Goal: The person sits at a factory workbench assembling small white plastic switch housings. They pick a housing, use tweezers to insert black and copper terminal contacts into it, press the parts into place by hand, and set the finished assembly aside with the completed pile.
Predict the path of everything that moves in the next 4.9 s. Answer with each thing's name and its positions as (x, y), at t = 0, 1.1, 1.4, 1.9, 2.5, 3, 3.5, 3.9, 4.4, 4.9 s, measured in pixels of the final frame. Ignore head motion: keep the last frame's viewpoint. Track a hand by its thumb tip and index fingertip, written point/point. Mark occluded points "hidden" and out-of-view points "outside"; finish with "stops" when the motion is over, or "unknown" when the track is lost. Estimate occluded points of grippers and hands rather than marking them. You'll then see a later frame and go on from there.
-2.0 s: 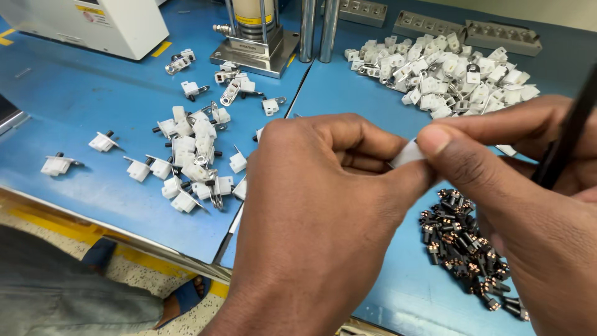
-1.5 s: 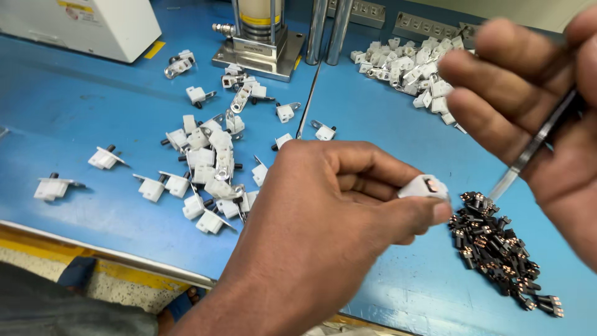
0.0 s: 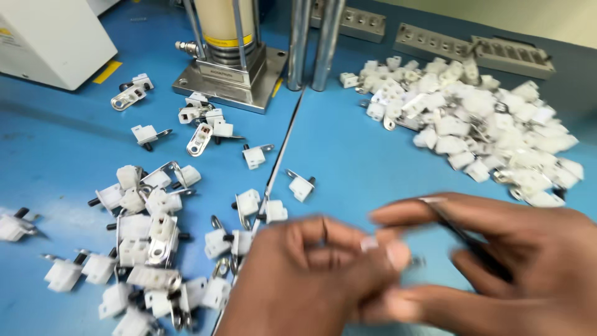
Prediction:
black metal tweezers: (469, 241) (544, 265) (562, 235) (585, 237) (511, 247) (488, 250) (587, 224) (528, 238) (586, 222) (596, 180)
white plastic switch housing: (378, 248) (443, 319) outside outside (243, 236) (251, 254) (251, 254) (251, 254) hidden hidden
white plastic switch housing: hidden hidden hidden hidden (380, 103) (429, 299) outside (425, 324) outside (502, 269)
black and copper contact: hidden (444, 262) (395, 326) (482, 316) (230, 238) hidden hidden hidden hidden hidden
black and copper contact: hidden hidden hidden hidden hidden hidden (522, 230) (514, 253) (488, 334) (515, 242)
left hand: (400, 251)/(380, 264) outside outside/(405, 335) outside/(457, 333) (254, 258)/(252, 238) outside/(432, 301) outside outside outside (532, 294)/(480, 259)
right hand: (411, 261)/(407, 216) (503, 278)/(476, 261) (571, 205)/(546, 170) outside (382, 116)/(392, 96) (479, 262)/(462, 280) (513, 241)/(513, 234) (486, 303)/(497, 285) outside outside/(554, 95)

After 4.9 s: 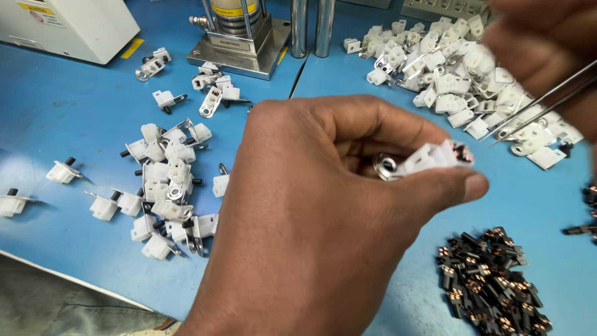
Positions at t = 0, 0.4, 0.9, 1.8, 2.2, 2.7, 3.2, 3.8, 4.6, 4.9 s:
black metal tweezers: (550, 101) (529, 130) (389, 65) outside (580, 143) (546, 113) (520, 158) (524, 172) (442, 160) (390, 23)
white plastic switch housing: (431, 160) (441, 157) (256, 198) (256, 198) (256, 198) hidden hidden hidden hidden hidden
white plastic switch housing: (377, 77) (379, 77) (382, 78) (454, 255) (409, 242) (388, 198) (387, 216) (381, 229) (380, 199) (261, 167)
black and copper contact: hidden hidden hidden (495, 194) (447, 218) hidden hidden (393, 221) hidden hidden
left hand: (467, 191)/(436, 175) (478, 185)/(453, 154) (273, 143)/(256, 109) (481, 289)/(461, 273) (432, 270)/(418, 239) (402, 225)/(403, 196) (418, 236)/(422, 207) (422, 247)/(413, 221) (420, 209)/(396, 189) (268, 189)/(255, 180)
right hand: outside/(515, 23) outside/(519, 85) (386, 86)/(399, 66) (498, 200)/(501, 192) (470, 217)/(491, 194) (453, 195)/(479, 181) (446, 212)/(473, 204) (514, 104)/(495, 94) (476, 77)/(415, 149) (384, 60)/(389, 33)

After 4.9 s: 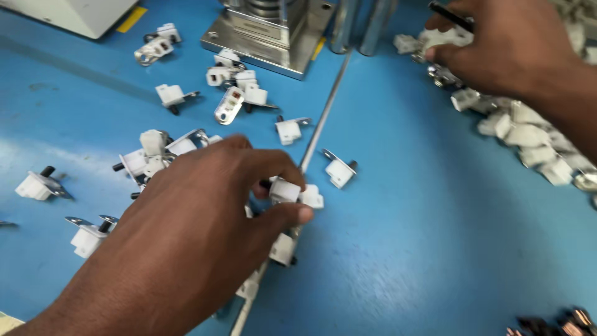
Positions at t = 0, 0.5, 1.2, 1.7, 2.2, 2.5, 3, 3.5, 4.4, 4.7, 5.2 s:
black metal tweezers: (453, 17) (586, 281) outside outside outside outside outside hidden (588, 141) outside outside
white plastic switch housing: hidden (481, 287) outside outside outside outside outside hidden hidden hidden hidden
white plastic switch housing: hidden hidden hidden hidden hidden hidden hidden hidden (481, 156) (548, 317) outside
black and copper contact: hidden hidden hidden (579, 294) outside outside outside hidden hidden hidden hidden
left hand: (294, 225)/(276, 205) (532, 309)/(499, 296) outside outside outside unknown
right hand: (438, 63)/(449, 30) (510, 296)/(517, 240) (568, 275)/(566, 261) (577, 296)/(557, 275) outside outside outside unknown

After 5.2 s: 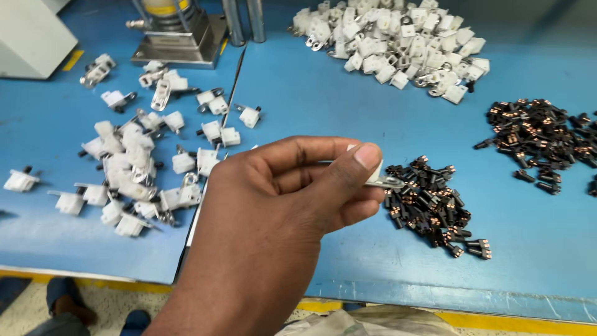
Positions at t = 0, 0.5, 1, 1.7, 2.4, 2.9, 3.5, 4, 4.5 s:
black metal tweezers: (512, 183) (571, 253) (517, 206) (405, 109) (379, 103) (496, 172) (480, 115) (424, 97) (394, 106)
white plastic switch housing: (370, 168) (327, 148) (359, 145) (351, 152) (310, 156) hidden hidden hidden hidden
white plastic switch housing: hidden hidden hidden hidden hidden hidden (332, 126) (318, 152) (330, 150)
black and copper contact: hidden (499, 250) (439, 150) (356, 148) hidden hidden hidden hidden hidden
black and copper contact: hidden hidden hidden hidden hidden (452, 189) (410, 133) (352, 131) hidden
left hand: (363, 153)/(358, 168) (331, 153)/(338, 157) (361, 158)/(369, 149) (366, 167)/(367, 153) (312, 169)/(321, 152) (353, 89)/(334, 73) (353, 145)/(331, 127) (335, 166)/(324, 124) (343, 146)/(336, 120)
right hand: (503, 241)/(516, 233) (494, 265)/(509, 258) (488, 156)/(504, 156) (375, 125)/(386, 116) (398, 80)/(392, 82) (467, 195)/(458, 179) (436, 128)/(436, 129) (369, 119)/(384, 116) (362, 137)/(386, 151)

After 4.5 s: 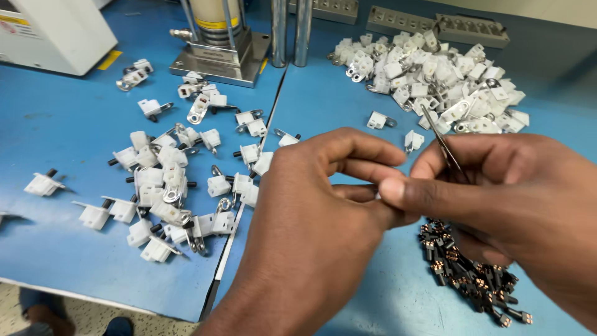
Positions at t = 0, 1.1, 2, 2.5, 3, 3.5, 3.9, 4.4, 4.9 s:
black metal tweezers: (451, 157) (404, 98) (411, 123) (270, 195) (429, 200) (486, 197) (527, 168) (544, 124) (518, 157)
white plastic switch housing: (381, 195) (368, 163) (343, 169) (277, 217) (296, 220) hidden hidden hidden hidden
white plastic switch housing: (413, 140) (413, 140) (413, 140) (413, 140) (413, 140) (413, 140) (426, 153) (394, 158) (342, 196)
black and copper contact: hidden (377, 160) (348, 164) (285, 215) hidden hidden hidden hidden hidden
black and copper contact: hidden hidden hidden hidden hidden hidden (466, 184) (432, 146) (354, 193)
left hand: (410, 201)/(398, 168) (391, 177)/(388, 127) (343, 181)/(339, 121) (272, 242)/(290, 157) (287, 239)/(298, 186) (377, 164)/(366, 148) (434, 174)/(420, 154) (430, 192)/(393, 171) (366, 238)/(348, 215)
right hand: (413, 184)/(435, 201) outside/(390, 9) (446, 109)/(421, 105) (266, 122)/(288, 121) (436, 194)/(433, 185) (457, 218)/(489, 234) (475, 169)/(473, 162) (455, 158)/(467, 138) (501, 68)/(476, 56)

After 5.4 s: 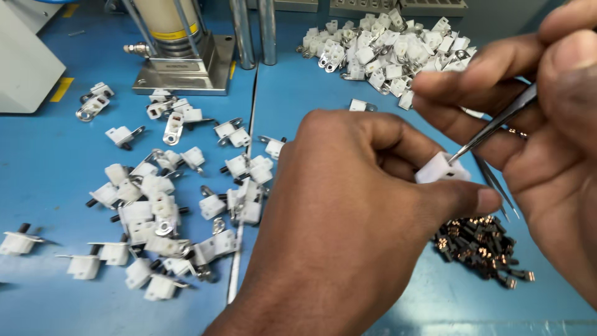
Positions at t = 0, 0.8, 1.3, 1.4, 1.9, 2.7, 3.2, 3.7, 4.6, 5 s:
black metal tweezers: (508, 114) (434, 163) (585, 263) (560, 276) (594, 161) (527, 162) (513, 126) (443, 82) (456, 190) (563, 101)
white plastic switch housing: (359, 106) (379, 181) (434, 204) (448, 207) (479, 208) (415, 221) (428, 201) hidden hidden hidden
white plastic switch housing: hidden hidden hidden hidden hidden hidden hidden (408, 110) (334, 217) (393, 183)
black and copper contact: hidden hidden (517, 281) (509, 279) (493, 203) (433, 213) hidden hidden hidden hidden
left hand: (473, 209)/(422, 193) (398, 181)/(398, 168) (460, 234)/(435, 227) (483, 237)/(459, 228) (508, 233)/(511, 213) (475, 267)/(437, 233) (450, 222)/(433, 197) (381, 166)/(352, 130) (351, 239)/(346, 224) (424, 198)/(408, 180)
right hand: (542, 69)/(516, 66) (436, 198)/(441, 201) (533, 285)/(542, 269) (523, 289)/(534, 272) (529, 216)/(548, 213) outside/(579, 90) (502, 88)/(487, 85) (418, 128)/(427, 117) (451, 216)/(456, 207) (469, 146)/(456, 145)

